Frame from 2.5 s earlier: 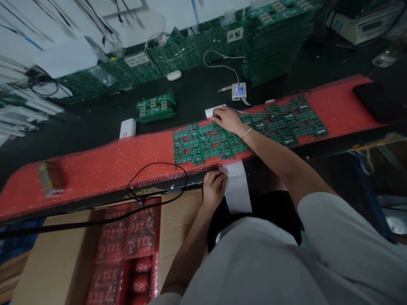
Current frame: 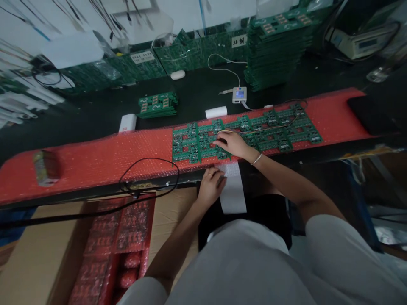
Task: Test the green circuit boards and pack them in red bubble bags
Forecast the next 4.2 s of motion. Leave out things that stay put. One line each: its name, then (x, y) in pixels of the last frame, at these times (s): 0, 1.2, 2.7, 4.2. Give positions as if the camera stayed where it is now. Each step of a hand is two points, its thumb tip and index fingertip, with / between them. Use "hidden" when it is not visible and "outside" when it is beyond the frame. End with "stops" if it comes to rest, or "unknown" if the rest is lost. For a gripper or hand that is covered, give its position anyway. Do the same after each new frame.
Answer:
test cable with white connector: (219, 138) (218, 139) (207, 137) (210, 131)
left hand: (225, 178)/(226, 176) (218, 153)/(220, 154) (228, 178)/(230, 175) (202, 135)/(204, 137)
right hand: (213, 143)/(218, 143) (215, 141)/(217, 143) (206, 141)/(206, 142) (210, 134)/(210, 136)

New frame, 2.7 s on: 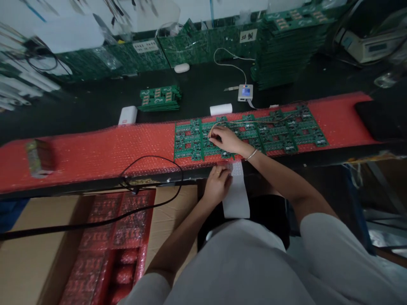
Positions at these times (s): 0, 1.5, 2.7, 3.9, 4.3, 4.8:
test cable with white connector: (211, 135) (215, 128) (188, 118) (191, 113) (191, 113) (190, 117)
left hand: (230, 177)/(232, 174) (205, 132)/(206, 135) (213, 158)/(212, 149) (232, 176)/(234, 176) (232, 176)/(234, 177) (187, 130)/(190, 131)
right hand: (210, 139)/(209, 140) (214, 132)/(213, 133) (187, 119)/(191, 121) stops

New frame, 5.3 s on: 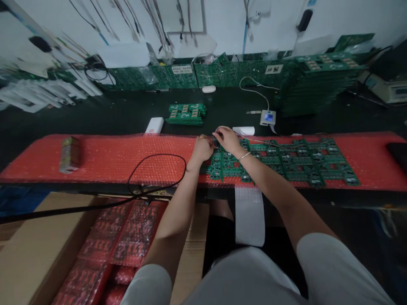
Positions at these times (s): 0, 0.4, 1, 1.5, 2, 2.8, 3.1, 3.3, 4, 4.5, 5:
test cable with white connector: (215, 132) (215, 131) (214, 154) (213, 153) (213, 149) (214, 151) (214, 150) (214, 151) (204, 150) (202, 150) (200, 150)
left hand: (212, 145)/(214, 147) (208, 153)/(218, 150) (198, 162)/(206, 152) (219, 194)/(223, 191) (256, 200)/(256, 198) (212, 174)/(213, 176) (211, 171)/(214, 173) (211, 171)/(214, 172) (221, 185)/(219, 175) (244, 199)/(243, 194) (258, 200)/(259, 199)
right hand: (213, 133)/(215, 136) (213, 133)/(218, 138) (210, 160)/(214, 161) (208, 162)/(214, 163) (209, 159)/(214, 160) (209, 160)/(214, 162) (209, 160)/(214, 161) (209, 160)/(214, 162) (203, 155)/(201, 158) stops

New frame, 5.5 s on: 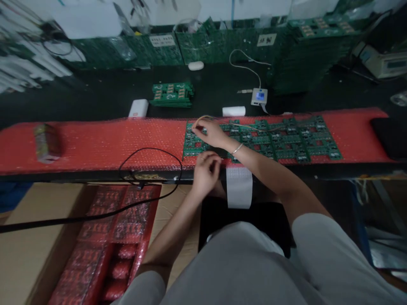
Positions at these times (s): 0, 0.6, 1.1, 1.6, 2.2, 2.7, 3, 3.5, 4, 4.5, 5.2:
test cable with white connector: (194, 125) (208, 127) (208, 126) (210, 127) (214, 60) (216, 79) stops
green circuit board panel: (319, 138) (319, 138) (319, 138) (319, 138) (319, 138) (319, 138) (319, 138) (327, 131) hidden hidden (348, 129)
red bubble wrap sheet: (151, 144) (151, 144) (151, 144) (151, 144) (151, 144) (151, 144) (151, 144) (151, 144) (357, 126) (363, 126) (309, 131)
black smartphone: (391, 137) (391, 137) (391, 137) (391, 137) (391, 137) (391, 137) (391, 126) outside outside (404, 133) (404, 133)
right hand: (194, 129)/(194, 132) (202, 129)/(203, 132) (203, 129)/(204, 131) (203, 129)/(205, 130) (201, 51)/(204, 60) (313, 119)/(310, 118) (373, 133)/(397, 128) (406, 142)/outside outside outside outside/(398, 128)

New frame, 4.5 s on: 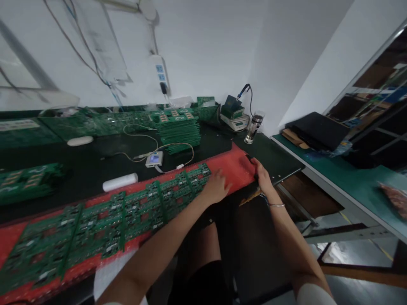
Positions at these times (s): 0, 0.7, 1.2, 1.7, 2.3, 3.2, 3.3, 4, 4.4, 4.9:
green circuit board panel: (195, 182) (195, 182) (195, 182) (195, 182) (176, 197) (205, 188) (205, 187) (199, 190) (199, 189) (195, 186)
green circuit board panel: (174, 197) (174, 197) (174, 197) (174, 197) (174, 197) (174, 197) (174, 197) (174, 197) (174, 197) (154, 209)
red bubble wrap sheet: (230, 169) (208, 180) (201, 183) (202, 181) (205, 184) (178, 191) (176, 191) (175, 191) (176, 192) (179, 198)
left hand: (228, 183)/(225, 176) (238, 183)/(234, 171) (220, 180)/(214, 172) (223, 182)/(221, 177) (199, 191)/(200, 183) (207, 183)/(209, 181) (206, 184)/(206, 182) (193, 199)/(194, 188) (196, 202)/(199, 198) (146, 217)/(151, 205)
right hand: (253, 166)/(250, 160) (254, 163)/(250, 163) (231, 181)/(226, 177) (229, 191)/(225, 185) (232, 174)/(230, 168) (229, 172)/(225, 164) (221, 174)/(216, 166) (208, 185)/(209, 172) (205, 188)/(205, 172) (200, 186)/(196, 169)

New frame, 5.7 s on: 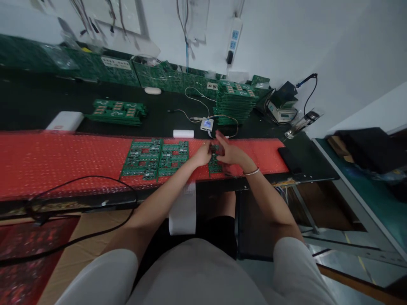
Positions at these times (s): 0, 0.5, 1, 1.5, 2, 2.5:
green circuit board panel: (216, 159) (218, 159) (215, 155) (198, 146) hidden hidden
green circuit board panel: (173, 158) (173, 158) (177, 162) (189, 162) (186, 161) (183, 158)
red bubble wrap sheet: (196, 154) (195, 152) (114, 163) (101, 162) (78, 162) (75, 165)
left hand: (209, 151)/(216, 146) (208, 166)/(210, 159) (188, 169)/(185, 154) (185, 155)/(187, 147) (178, 173)/(178, 169) (155, 172)/(154, 158)
right hand: (218, 157)/(216, 136) (221, 159)/(227, 145) (214, 155)/(212, 144) (190, 155)/(189, 142) (190, 158)/(197, 144) (184, 155)/(182, 145)

